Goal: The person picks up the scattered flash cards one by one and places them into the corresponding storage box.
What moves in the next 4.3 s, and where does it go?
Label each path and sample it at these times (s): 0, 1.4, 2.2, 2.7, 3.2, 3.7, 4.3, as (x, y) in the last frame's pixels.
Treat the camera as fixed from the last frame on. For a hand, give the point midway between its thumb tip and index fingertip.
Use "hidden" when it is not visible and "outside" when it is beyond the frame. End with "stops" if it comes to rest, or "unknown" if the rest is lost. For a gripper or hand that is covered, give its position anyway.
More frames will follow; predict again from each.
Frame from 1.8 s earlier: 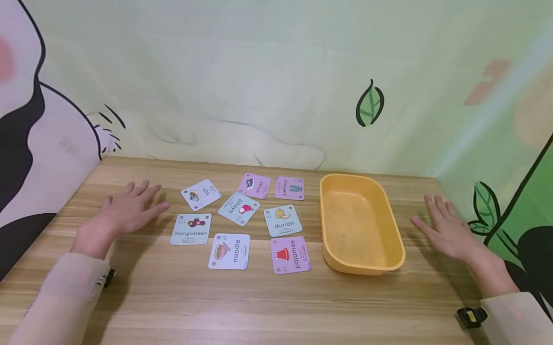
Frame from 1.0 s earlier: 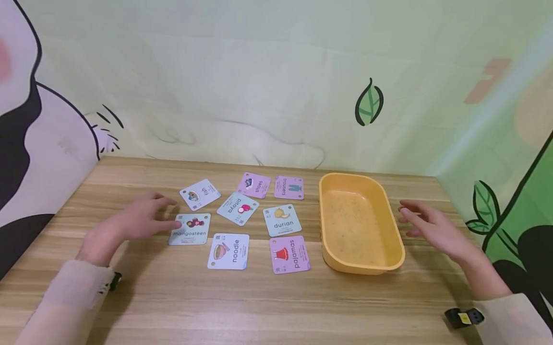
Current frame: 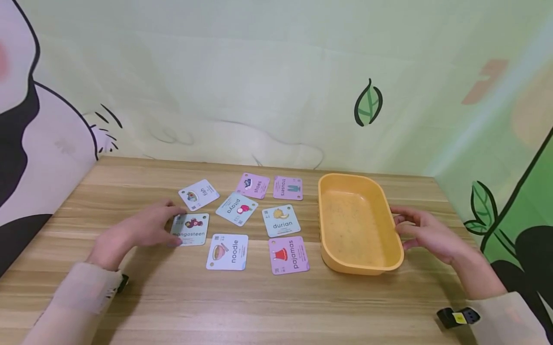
mangosteen flash card: (188, 229) (190, 228) (212, 220) (243, 221) (275, 224) (294, 224) (318, 221)
left hand: (191, 224) (186, 213) (205, 208) (232, 208) (261, 210) (279, 212) (299, 209)

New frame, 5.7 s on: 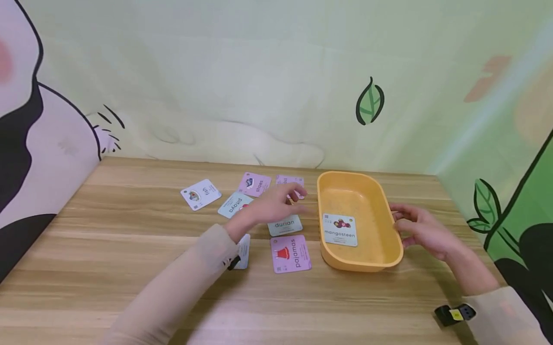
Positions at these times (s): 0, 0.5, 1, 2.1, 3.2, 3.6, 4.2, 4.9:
fish flash card: (200, 195) (200, 195) hidden (203, 194) (208, 194) (217, 191) (246, 195) (286, 207)
left hand: (301, 200) (258, 192) (229, 186) (204, 193) (201, 188) (211, 186) (238, 191) (273, 200)

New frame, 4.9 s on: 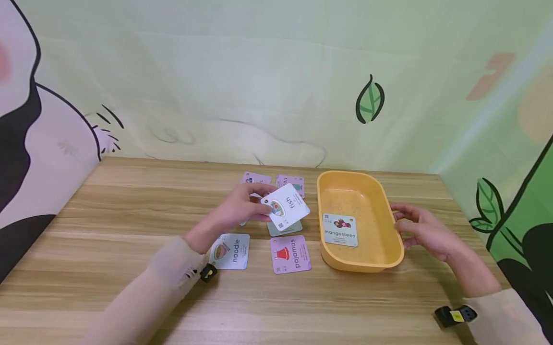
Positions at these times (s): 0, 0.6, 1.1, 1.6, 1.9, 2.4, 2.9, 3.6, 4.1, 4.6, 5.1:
fish flash card: (285, 207) (312, 209) (329, 212) (335, 223) (341, 228) stops
left hand: (272, 200) (297, 202) (313, 205) (320, 209) (318, 207) (300, 207) (272, 202) (241, 199) (239, 202) (235, 204) (231, 205)

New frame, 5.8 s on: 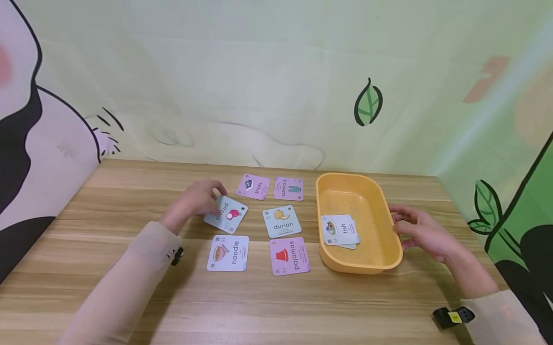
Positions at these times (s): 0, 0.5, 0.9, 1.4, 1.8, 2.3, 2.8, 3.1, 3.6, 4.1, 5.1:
pitaya flash card: (226, 214) (233, 212) (244, 208) (264, 202) (292, 205) (312, 207) (325, 211) (326, 218) (334, 225) stops
left hand: (224, 202) (227, 199) (236, 195) (252, 191) (276, 194) (296, 196) (309, 200) (314, 204) (309, 199) (278, 185) (252, 183)

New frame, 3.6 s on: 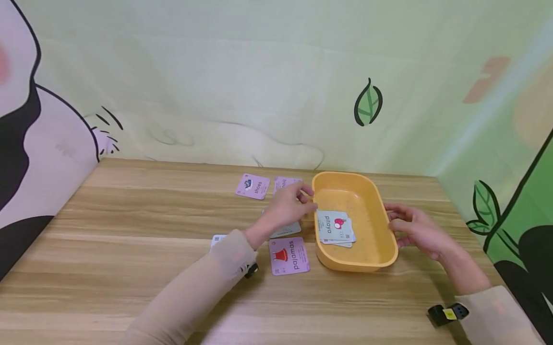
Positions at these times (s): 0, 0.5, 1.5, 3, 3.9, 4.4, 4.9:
shoes flash card: (253, 187) (253, 187) (256, 187) (249, 193) (253, 190) (260, 185) (285, 194)
left hand: (309, 199) (278, 184) (252, 183) (243, 184) (244, 181) (249, 176) (270, 185)

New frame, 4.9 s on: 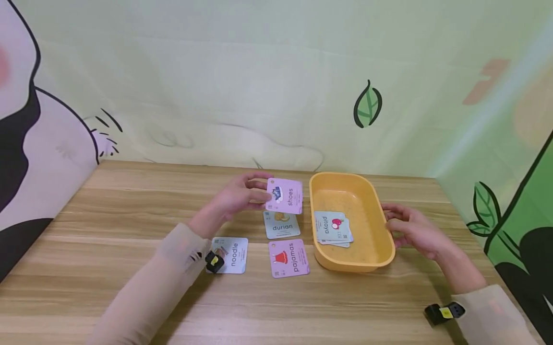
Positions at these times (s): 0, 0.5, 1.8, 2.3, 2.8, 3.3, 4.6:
shoes flash card: (284, 196) (311, 210) (333, 231) stops
left hand: (269, 186) (295, 198) (305, 203) (285, 203) (274, 212) (273, 217) (272, 209)

